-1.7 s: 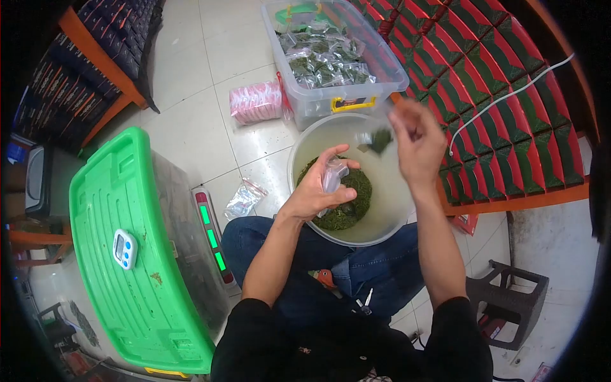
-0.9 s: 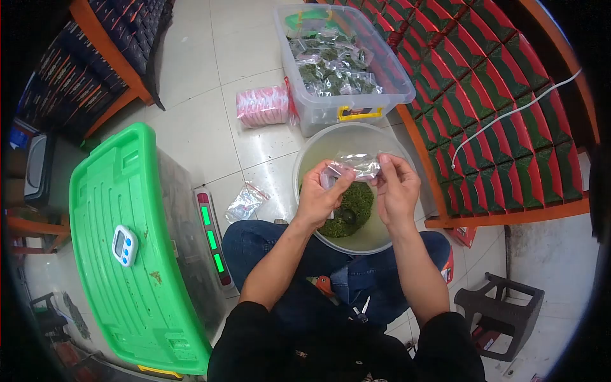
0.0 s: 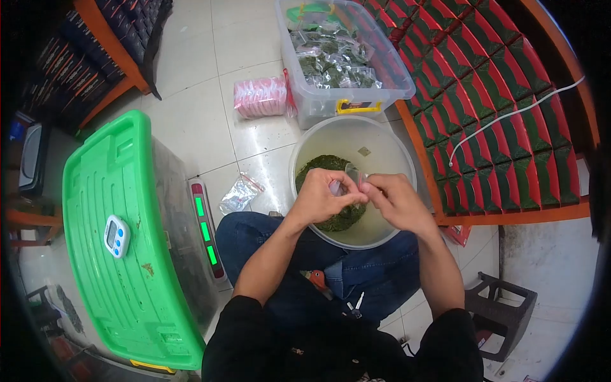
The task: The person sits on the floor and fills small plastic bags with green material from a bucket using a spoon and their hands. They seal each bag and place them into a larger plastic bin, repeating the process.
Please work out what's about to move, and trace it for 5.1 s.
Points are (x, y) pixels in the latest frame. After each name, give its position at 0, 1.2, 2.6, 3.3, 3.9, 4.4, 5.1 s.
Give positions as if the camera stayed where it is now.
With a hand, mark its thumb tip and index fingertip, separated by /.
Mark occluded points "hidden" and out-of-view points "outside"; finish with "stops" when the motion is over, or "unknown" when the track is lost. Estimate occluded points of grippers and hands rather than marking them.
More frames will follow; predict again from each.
black long-handled spoon: hidden (341, 204) (360, 180) (410, 149) (344, 209) stops
bunch of empty zip bags: (335, 186) (293, 163) (319, 169) (321, 173) (322, 177) (337, 182) (343, 198)
small clear zip bag: (354, 178) (319, 153) (344, 156) (348, 171) (361, 179) (363, 188) hidden
left hand: (360, 192)/(351, 194) (332, 169)/(313, 141) (349, 169)/(337, 141) (358, 178)/(346, 152) (351, 174)/(347, 166) (361, 187)/(357, 168) (360, 191)/(359, 158)
right hand: (363, 187)/(367, 191) (335, 176)/(336, 177) (349, 196)/(348, 202) (393, 155)/(395, 147) (376, 173)/(381, 158) (381, 164)/(384, 148) (363, 167)/(358, 163)

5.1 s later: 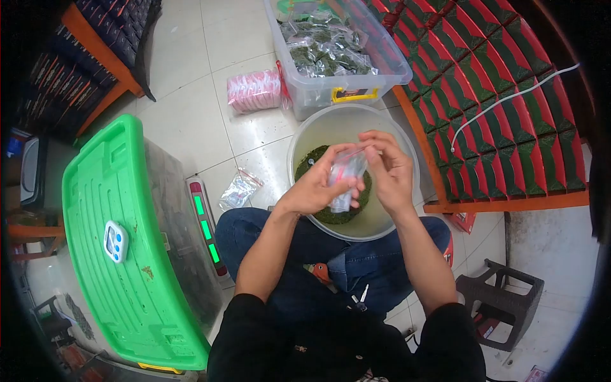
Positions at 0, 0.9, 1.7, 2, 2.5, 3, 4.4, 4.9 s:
black long-handled spoon: (344, 200) (344, 200) (344, 200) (344, 198) (357, 181) (374, 156) hidden hidden
bunch of empty zip bags: (341, 189) (327, 172) (301, 160) (291, 155) (309, 162) (308, 159) (326, 173) (332, 178)
small clear zip bag: (351, 162) (344, 158) (335, 164) (313, 146) (336, 156) (340, 152) (357, 180) hidden
left hand: (358, 182)/(355, 147) (355, 174)/(353, 177) (343, 173)/(338, 148) (329, 160)/(313, 126) (337, 167)/(334, 133) (344, 165)/(335, 131) (356, 173)/(355, 162) (360, 197)/(350, 141)
right hand: (359, 156)/(354, 152) (360, 171)/(363, 180) (344, 151)/(349, 155) (333, 178)/(332, 174) (321, 187)/(318, 180) (363, 169)/(359, 173) (364, 166)/(367, 143) (345, 163)/(344, 147)

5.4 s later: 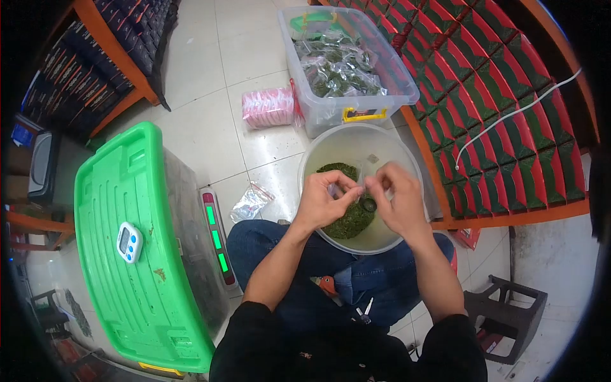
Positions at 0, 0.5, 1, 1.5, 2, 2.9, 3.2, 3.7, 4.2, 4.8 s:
black long-handled spoon: (367, 203) hidden hidden hidden hidden hidden hidden (351, 180) (345, 171) (354, 185)
bunch of empty zip bags: (335, 191) hidden hidden hidden hidden (302, 171) (299, 170) (314, 175) stops
small clear zip bag: (363, 187) (365, 187) (359, 193) (355, 178) (363, 182) (328, 165) (327, 155) (339, 157) (338, 153) (343, 160)
left hand: (359, 192)/(357, 190) (361, 192)/(357, 196) (359, 210)/(357, 204) (355, 188)/(349, 193) (356, 185)/(351, 192) (335, 175)/(325, 150) (331, 170)/(320, 141) (341, 170)/(331, 144) (341, 166)/(329, 146) (344, 173)/(333, 149)
right hand: (374, 179)/(377, 180) (367, 193)/(372, 198) (364, 202)/(366, 204) (366, 189)/(371, 197) (372, 187)/(377, 193) (354, 192)/(354, 187) (339, 185)/(337, 181) (337, 194)/(337, 198) (335, 179)/(337, 177) (344, 203)/(343, 210)

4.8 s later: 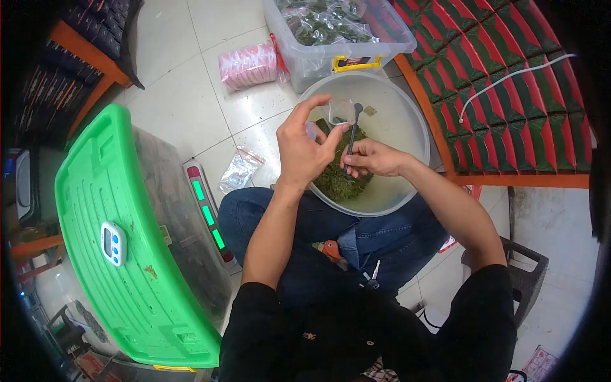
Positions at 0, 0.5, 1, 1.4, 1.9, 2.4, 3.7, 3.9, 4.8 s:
black long-handled spoon: (352, 139) (437, 100) (399, 110) (363, 168) (363, 168) hidden hidden hidden hidden
bunch of empty zip bags: (311, 132) (318, 138) (324, 145) (329, 150) (334, 149) (336, 169) hidden hidden (281, 132)
small clear zip bag: (341, 112) (351, 131) (349, 130) (365, 139) (371, 144) hidden hidden hidden hidden
small clear zip bag: hidden hidden hidden hidden hidden hidden (366, 149) (369, 142) (317, 116)
left hand: (343, 127)/(328, 100) (358, 138)/(344, 111) (354, 135)/(335, 111) (358, 142)/(349, 125) (365, 139)/(364, 136) (331, 121)/(340, 107) (362, 166)/(356, 169) (359, 152)/(354, 158) (329, 129)/(305, 100)
right hand: (342, 161)/(342, 169) (414, 102)/(411, 102) (389, 123)/(392, 118) (381, 139)/(383, 128) (376, 140)/(380, 116) (345, 138)/(342, 126) (369, 164)/(373, 165) (379, 145)/(388, 148) (337, 146)/(335, 144)

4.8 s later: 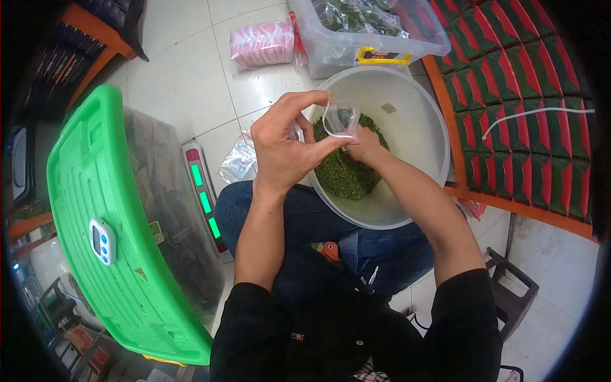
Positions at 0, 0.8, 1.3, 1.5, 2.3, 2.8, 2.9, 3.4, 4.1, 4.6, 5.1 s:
black long-handled spoon: hidden hidden (426, 125) (483, 127) (381, 173) stops
bunch of empty zip bags: (295, 133) (329, 139) (338, 144) (340, 146) (349, 154) (355, 159) (358, 161) (356, 186) (358, 174) (359, 165) hidden
small clear zip bag: (341, 119) (365, 128) (375, 131) (377, 142) (386, 142) (396, 160) (394, 164) hidden hidden hidden hidden
left hand: (352, 137)/(329, 99) (377, 145)/(360, 105) (381, 149)/(367, 109) (388, 154)/(376, 120) (388, 153)/(374, 127) (387, 149)/(384, 148) (389, 151)/(386, 148) (365, 128)/(369, 110) (386, 170)/(381, 165) (399, 174)/(394, 175) (382, 165)/(375, 173)
right hand: (350, 142)/(348, 140) (337, 158)/(334, 157) (411, 136)/(405, 137) (465, 128)/(462, 122) (409, 157)/(409, 148) (407, 158)/(417, 129) (401, 158)/(410, 128) (372, 157)/(371, 137) (409, 148)/(418, 132) (403, 170)/(399, 179) (390, 171)/(396, 178)

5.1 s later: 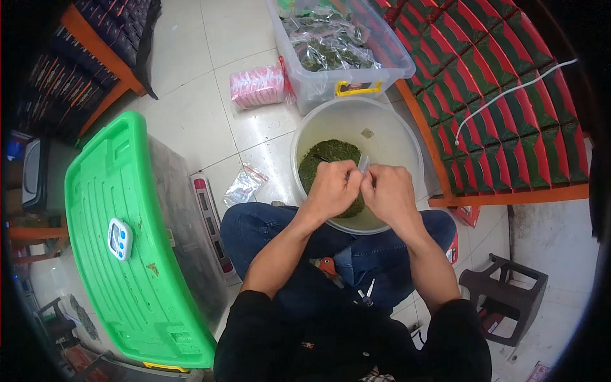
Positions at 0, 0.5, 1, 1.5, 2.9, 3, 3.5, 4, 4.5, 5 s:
black long-handled spoon: (322, 159) (322, 159) (322, 159) (322, 159) hidden hidden (372, 172) (417, 118) (365, 182) (365, 182)
bunch of empty zip bags: hidden hidden hidden hidden (304, 151) (304, 151) (312, 154) (315, 157) (318, 159) (320, 161)
small clear zip bag: (364, 165) (360, 163) (362, 170) (356, 152) (330, 139) (330, 139) (346, 152) (345, 152) (339, 142) (357, 163)
left hand: (356, 172)/(352, 181) (360, 180)/(354, 182) (350, 171)/(348, 176) (349, 158)/(339, 139) (340, 155)/(329, 122) (340, 155)/(328, 121) (348, 164)/(338, 131) (355, 161)/(343, 132) (353, 156)/(331, 130) (344, 149)/(344, 148)
right hand: (364, 176)/(371, 184) (361, 175)/(367, 182) (371, 168)/(376, 176) (360, 143)/(368, 147) (327, 178)/(327, 173) (334, 171)/(333, 171) (374, 165)/(369, 169) (418, 116)/(419, 111) (374, 152)/(376, 135) (376, 155)/(380, 139)

